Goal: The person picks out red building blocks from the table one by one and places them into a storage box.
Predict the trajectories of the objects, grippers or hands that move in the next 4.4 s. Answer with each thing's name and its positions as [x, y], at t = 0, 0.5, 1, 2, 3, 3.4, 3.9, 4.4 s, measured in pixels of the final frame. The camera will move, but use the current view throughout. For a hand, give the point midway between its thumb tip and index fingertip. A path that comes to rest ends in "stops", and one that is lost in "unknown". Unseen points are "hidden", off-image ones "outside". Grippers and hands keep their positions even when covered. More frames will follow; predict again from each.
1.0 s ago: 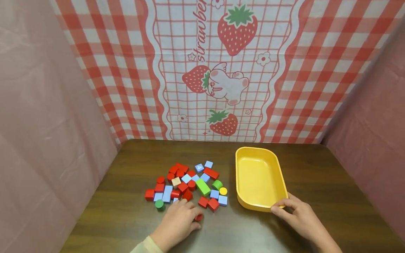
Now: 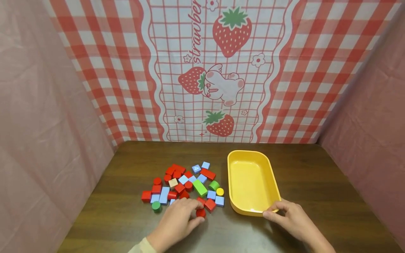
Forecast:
yellow storage box: [253, 183] [253, 182] [253, 182] [252, 183] [249, 188] stops
red cylinder block: [201, 213] [235, 200] [247, 193] [246, 207] stops
red cube block: [210, 204] [210, 204] [210, 204] hidden [210, 202] [232, 196] [236, 203] [235, 208]
left hand: [208, 213] [240, 201] [252, 194] [237, 182] [217, 200] [237, 194] [238, 201] [240, 200]

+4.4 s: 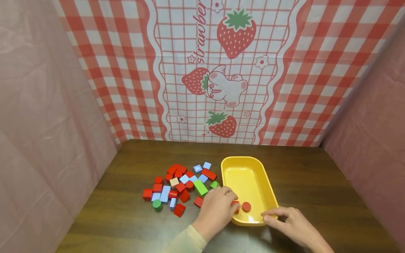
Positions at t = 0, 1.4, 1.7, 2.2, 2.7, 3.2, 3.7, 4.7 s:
red cube block: [199, 202] [235, 192] [233, 196] [236, 199] stops
long red rectangular block: [209, 174] [209, 174] [209, 174] [210, 175] [211, 175] [214, 186] [232, 180] [229, 187]
left hand: [240, 201] [238, 193] [238, 196] [217, 173] [217, 183] [216, 186] [233, 179] [234, 185]
right hand: [266, 215] [271, 206] stops

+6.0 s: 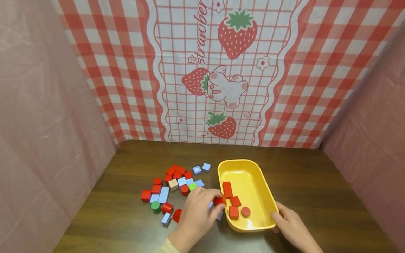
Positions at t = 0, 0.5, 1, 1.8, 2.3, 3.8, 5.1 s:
red cube block: [219, 201] [228, 210] [236, 219] stops
red half-round block: [177, 215] [177, 215] [180, 217] [184, 219] [191, 221] hidden [243, 219]
left hand: [226, 200] [246, 220] [200, 206] [183, 218] [195, 224] [255, 220] [206, 202]

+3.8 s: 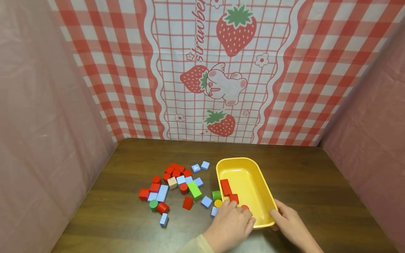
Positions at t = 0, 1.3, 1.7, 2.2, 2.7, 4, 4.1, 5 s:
yellow storage box: [246, 193] [245, 193] [245, 193] [246, 193] [245, 193] [231, 198] stops
red half-round block: [188, 203] hidden hidden [229, 204] [243, 222] [228, 226] stops
red cylinder block: [163, 208] [163, 208] [163, 208] [163, 208] [163, 208] [200, 201] [215, 207] [224, 212]
left hand: [254, 218] [205, 201] [201, 198] [239, 202] [246, 214] [206, 200] [221, 207] [226, 199]
right hand: [270, 205] [270, 207] [270, 206] [270, 206] [270, 206] [255, 203] stops

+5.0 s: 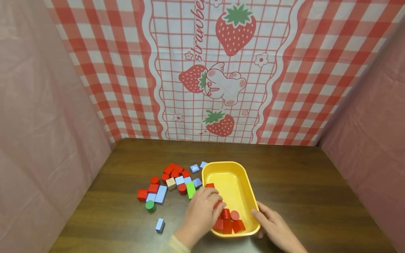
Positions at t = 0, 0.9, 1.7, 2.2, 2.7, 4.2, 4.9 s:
red cylinder block: [182, 188] [185, 193] [213, 196] [231, 210] [242, 212] stops
red cube block: [142, 195] [142, 195] [142, 195] [142, 195] [142, 195] [235, 204] [230, 200]
left hand: [225, 200] [189, 193] [217, 194] [237, 212] [180, 185] [240, 205] [162, 182]

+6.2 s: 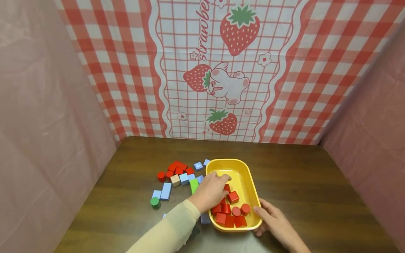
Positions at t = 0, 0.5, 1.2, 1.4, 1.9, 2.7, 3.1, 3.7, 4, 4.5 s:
red cylinder block: [161, 176] [169, 173] [180, 168] [208, 171] [224, 177] [223, 181] stops
red cylinder block: [170, 174] [170, 174] [170, 174] [170, 174] [170, 174] [170, 174] [169, 174] [158, 176] [147, 174] [143, 172]
left hand: [233, 186] [172, 172] [190, 168] [211, 173] [228, 180] [219, 175] [172, 169] [164, 169] [154, 168] [154, 171]

